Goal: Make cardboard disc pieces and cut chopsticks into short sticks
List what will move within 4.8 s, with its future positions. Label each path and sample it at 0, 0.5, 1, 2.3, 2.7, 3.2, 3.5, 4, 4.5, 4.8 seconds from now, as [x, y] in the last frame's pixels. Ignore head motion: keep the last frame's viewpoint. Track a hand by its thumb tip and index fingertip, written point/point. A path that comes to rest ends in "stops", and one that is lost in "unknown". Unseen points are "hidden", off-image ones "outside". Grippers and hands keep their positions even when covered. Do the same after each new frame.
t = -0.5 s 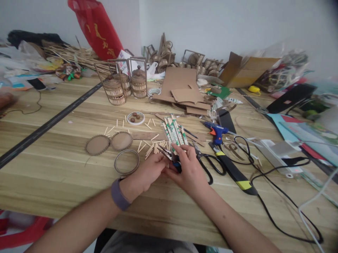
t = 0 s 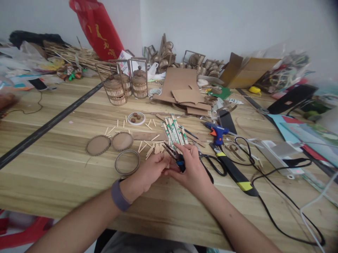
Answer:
blue-handled pliers: [178, 160] [185, 163] [171, 169] [180, 167] [180, 167] [180, 167] [180, 168] [182, 167] [180, 165] [179, 165]
bare wooden chopstick: hidden [159, 140] [163, 142] [168, 159] [169, 159] [169, 159] [170, 158] [173, 160] [171, 156] [171, 156]
left hand: [176, 155]/[176, 163] [165, 144]/[166, 152] [169, 146]/[167, 155] [174, 163]/[172, 175] [176, 163]/[173, 177] [175, 163]/[172, 176] [174, 163]/[171, 176] [175, 165]/[164, 180] [172, 162]/[162, 175] [171, 161]/[161, 174]
right hand: [167, 170]/[173, 144] [179, 153]/[178, 160] [175, 172]/[163, 167] [181, 181]/[175, 175] [179, 181]/[173, 173] [179, 182]/[174, 174] [181, 182]/[176, 177] [179, 175]/[175, 175] [175, 172]/[176, 175] [174, 171]/[175, 174]

